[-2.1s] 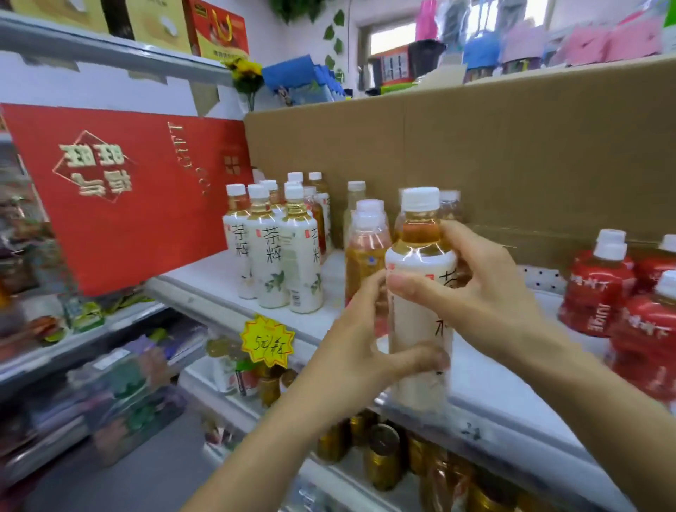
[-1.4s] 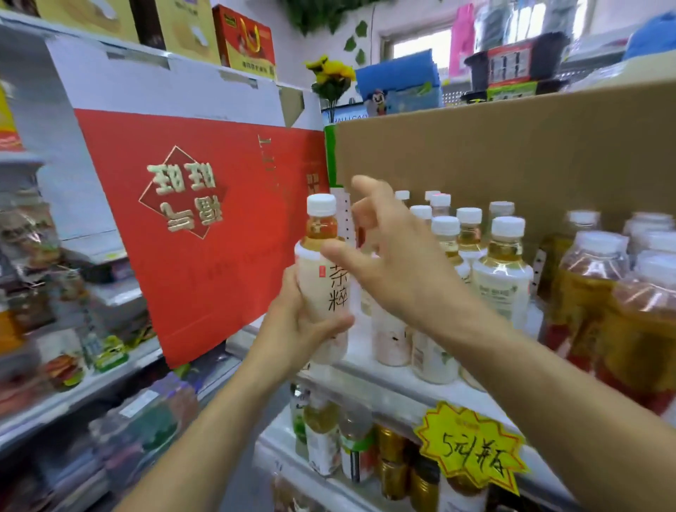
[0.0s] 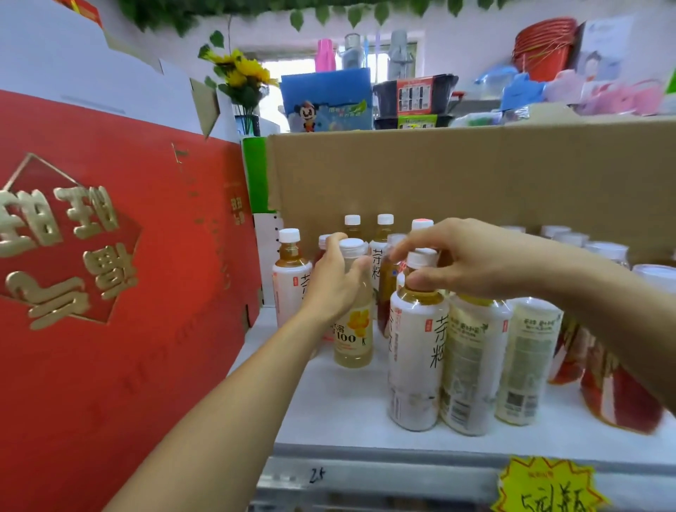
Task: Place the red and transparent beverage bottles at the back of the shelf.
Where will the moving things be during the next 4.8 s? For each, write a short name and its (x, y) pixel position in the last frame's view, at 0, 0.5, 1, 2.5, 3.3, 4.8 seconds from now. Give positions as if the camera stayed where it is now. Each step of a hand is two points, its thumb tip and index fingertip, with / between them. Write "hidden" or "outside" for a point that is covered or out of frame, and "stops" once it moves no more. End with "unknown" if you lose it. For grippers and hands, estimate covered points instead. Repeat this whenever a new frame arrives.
pale yellow lemon drink bottle: (354, 306) (320, 348) (386, 340) (457, 375) outside outside
pink vitamin water bottle: (322, 253) (322, 253) (322, 253) (350, 340) outside outside
left hand: (367, 254)/(346, 233) (327, 270)/(313, 250) (342, 204)/(339, 198) (382, 317)/(356, 253) (578, 442)/(488, 352) outside
right hand: (399, 277)/(382, 259) (331, 314)/(338, 261) (347, 362)/(381, 314) (408, 398)/(443, 341) outside outside

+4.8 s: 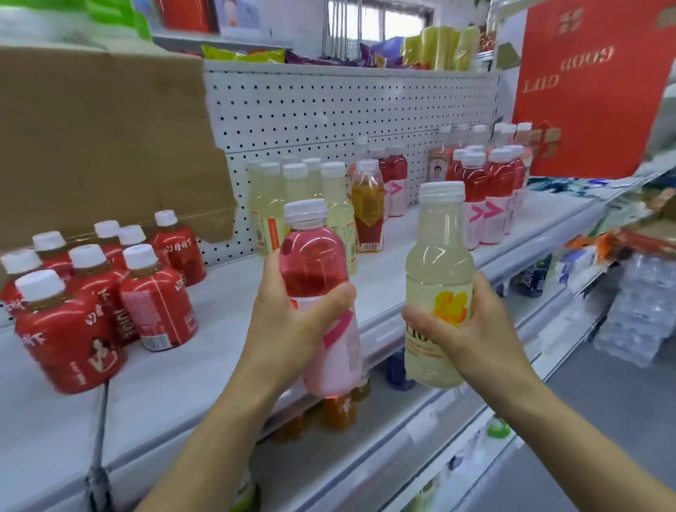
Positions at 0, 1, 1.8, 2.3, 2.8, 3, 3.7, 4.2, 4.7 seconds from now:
pale yellow lemon drink bottle: (438, 287) (444, 214) (350, 235) stops
pink vitamin water bottle: (320, 301) (471, 208) (509, 166) (487, 145) (463, 146) (502, 135) stops
pink vitamin water bottle: hidden hidden hidden (475, 161) (475, 161) (475, 161) (415, 175) (388, 168) (388, 168)
pink vitamin water bottle: hidden hidden hidden (488, 149) (488, 149) (488, 149) (438, 170) (442, 160) (442, 160)
pink vitamin water bottle: (471, 201) (471, 201) (471, 201) (471, 201) (471, 201) (471, 201) (471, 201) (471, 201) (441, 198)
pink vitamin water bottle: (496, 197) (496, 197) (496, 197) (496, 197) (496, 197) (496, 197) (496, 197) (496, 197) (462, 197)
pink vitamin water bottle: (515, 190) (515, 190) (515, 190) (515, 190) (515, 190) (515, 190) (515, 190) (515, 190) (491, 184)
left hand: (355, 287)/(321, 251) (409, 225)/(378, 207) (444, 202)/(411, 177) (440, 168)/(409, 151) (437, 176)/(396, 172) (427, 141)/(412, 119) (446, 155)/(439, 153) (514, 166)/(459, 147) (456, 215)/(431, 185)
right hand: (403, 313)/(429, 275) (435, 234)/(440, 200) (437, 192)/(436, 175) (519, 113)/(513, 109) (487, 133)/(477, 132) (477, 158)/(461, 152) (435, 155)/(418, 145) (537, 150)/(510, 120) (476, 212)/(479, 168)

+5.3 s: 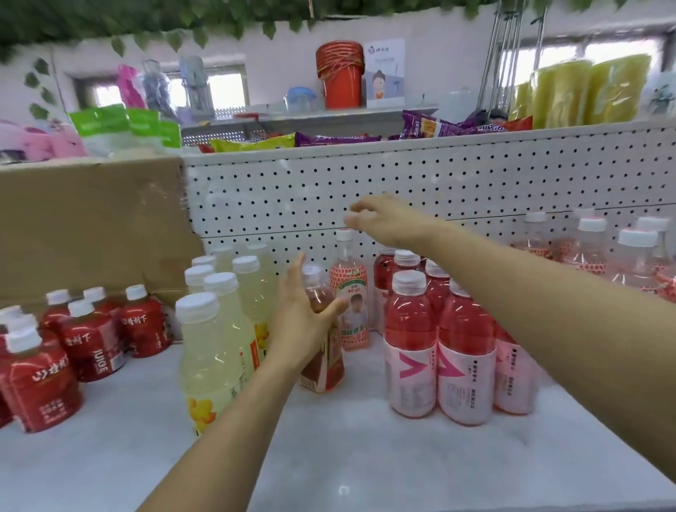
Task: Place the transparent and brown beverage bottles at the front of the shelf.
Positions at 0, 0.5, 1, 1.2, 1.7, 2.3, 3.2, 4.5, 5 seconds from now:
amber energy drink bottle: (321, 333) (313, 361) (326, 404) (371, 402) (372, 399) (373, 395) (200, 434) outside outside
pink lychee soda bottle: (350, 292) (340, 304) (399, 369) (461, 385) (538, 377) outside hidden hidden hidden
left hand: (349, 296)/(304, 250) (336, 323)/(298, 274) (353, 361)/(307, 300) (398, 358)/(350, 296) (425, 386)/(349, 323) (418, 378)/(353, 322) (220, 495)/(180, 396) outside outside
right hand: (345, 214)/(349, 208) (321, 268)/(319, 252) (394, 292)/(395, 274) (434, 289)/(441, 263) (498, 384)/(536, 324) (626, 336)/outside outside/(205, 415) outside outside

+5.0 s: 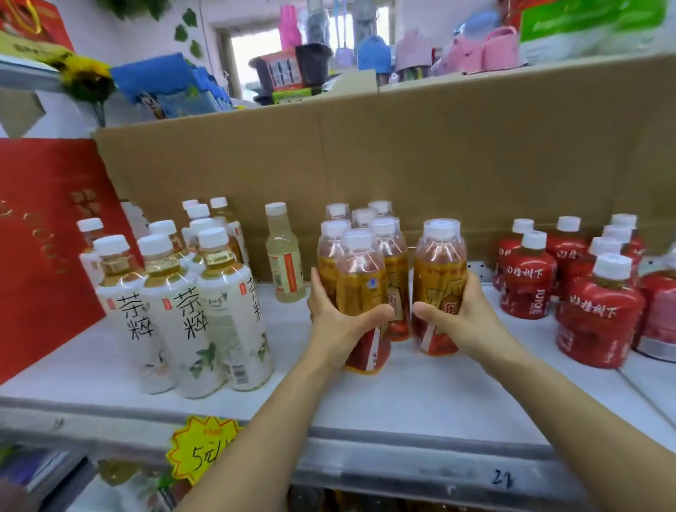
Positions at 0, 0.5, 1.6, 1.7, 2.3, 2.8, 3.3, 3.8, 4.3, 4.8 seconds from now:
white-label tea bottle: (94, 257) (94, 257) (94, 257) (94, 257) (94, 257) (94, 257) (94, 257) (84, 270) (18, 249) (18, 249)
white-label tea bottle: (132, 317) (132, 317) (132, 317) (132, 317) (119, 317) (78, 303) (67, 294) (93, 284) (106, 265) (106, 265)
leaf-label tea bottle: (171, 243) (171, 243) (171, 243) (171, 243) (171, 243) (171, 243) (171, 243) (171, 243) (171, 243) (162, 291)
amber energy drink bottle: (439, 290) (432, 294) (417, 296) stops
left hand: (402, 306)/(321, 258) (399, 304)/(317, 251) (318, 348)/(293, 300) (261, 345)/(242, 301) (150, 316)/(124, 272) (118, 294)/(80, 253) (112, 289)/(86, 241) (130, 289)/(116, 247) (116, 246)/(95, 223) (158, 232)/(175, 231)
right hand: (413, 303)/(442, 267) (405, 319)/(433, 283) (333, 333)/(346, 281) (273, 329)/(290, 276) (176, 238)/(220, 211) (116, 171)/(127, 168) (107, 213)/(121, 202) (113, 245)/(125, 241) (112, 202)/(122, 182) (108, 225)/(144, 214)

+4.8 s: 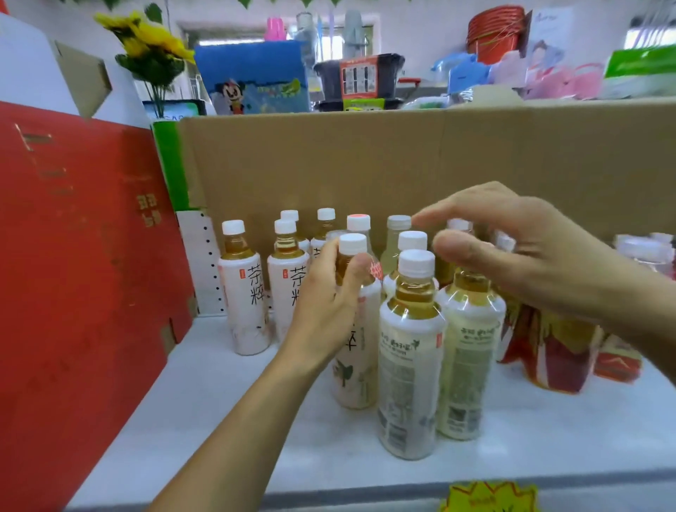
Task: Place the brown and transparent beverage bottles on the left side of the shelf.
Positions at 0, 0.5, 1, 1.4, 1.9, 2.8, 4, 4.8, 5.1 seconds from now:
leaf-label tea bottle: (357, 322) (223, 330) (218, 322) (231, 272) stops
leaf-label tea bottle: (410, 357) (335, 347) (268, 319) (280, 267) (280, 267) (280, 267) (280, 267) (280, 267) hidden
leaf-label tea bottle: (399, 274) (399, 274) (399, 274) (399, 274) (372, 352) (232, 365) (222, 364) stops
leaf-label tea bottle: (467, 348) (467, 348) (467, 348) (467, 348) (456, 346) (289, 349) stops
amber energy drink bottle: (325, 291) (325, 291) (325, 291) (325, 291) (325, 291) (325, 291) (380, 304) (447, 335) (549, 359)
pink lychee soda bottle: (368, 259) (368, 259) (368, 259) (368, 259) (368, 259) (359, 294) (490, 316) (568, 328) outside
left hand: (370, 248)/(369, 246) (215, 254)/(220, 244) (218, 253)/(213, 234) (357, 247)/(336, 195) (385, 240)/(387, 241) (222, 262)/(214, 235) (400, 287)/(349, 249) (492, 345)/(426, 291) (603, 373)/(523, 309)
right hand: (438, 236)/(409, 224) (283, 267)/(308, 264) (255, 248)/(249, 235) (469, 258)/(489, 191) (444, 343)/(448, 281) (329, 306)/(363, 277) (465, 333)/(490, 291) (542, 369)/(567, 331) outside

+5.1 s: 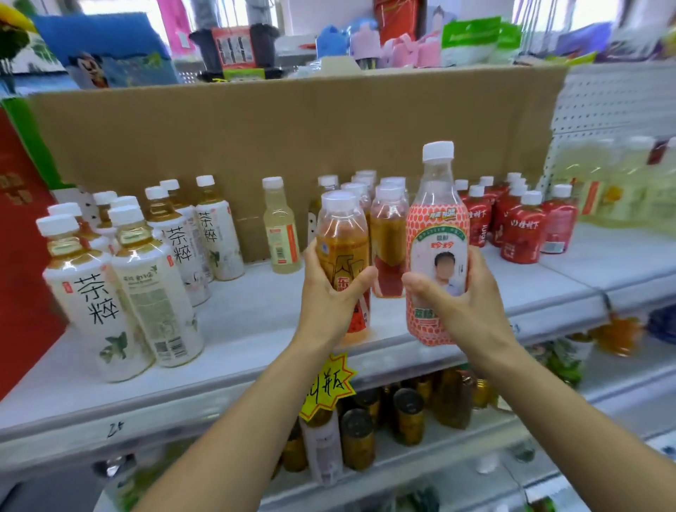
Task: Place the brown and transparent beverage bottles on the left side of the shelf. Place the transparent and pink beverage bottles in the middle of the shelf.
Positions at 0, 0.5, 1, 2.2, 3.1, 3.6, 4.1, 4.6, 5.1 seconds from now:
pale yellow lemon drink bottle: (281, 227) (281, 227) (278, 227) (362, 276) (668, 281) (621, 227) (510, 226) (475, 231) (475, 231)
amber energy drink bottle: (344, 266) (378, 260) (387, 253) (387, 253) hidden hidden hidden hidden hidden
pink lychee soda bottle: (437, 248) (486, 232) (440, 229) (578, 273) outside outside outside outside outside
left hand: (375, 269)/(332, 235) (413, 250)/(358, 237) (297, 233)/(266, 226) (441, 279)/(404, 264) outside outside outside outside outside
right hand: (407, 276)/(435, 248) (457, 262)/(478, 232) (414, 257)/(440, 230) (540, 298)/(562, 270) outside outside outside outside outside

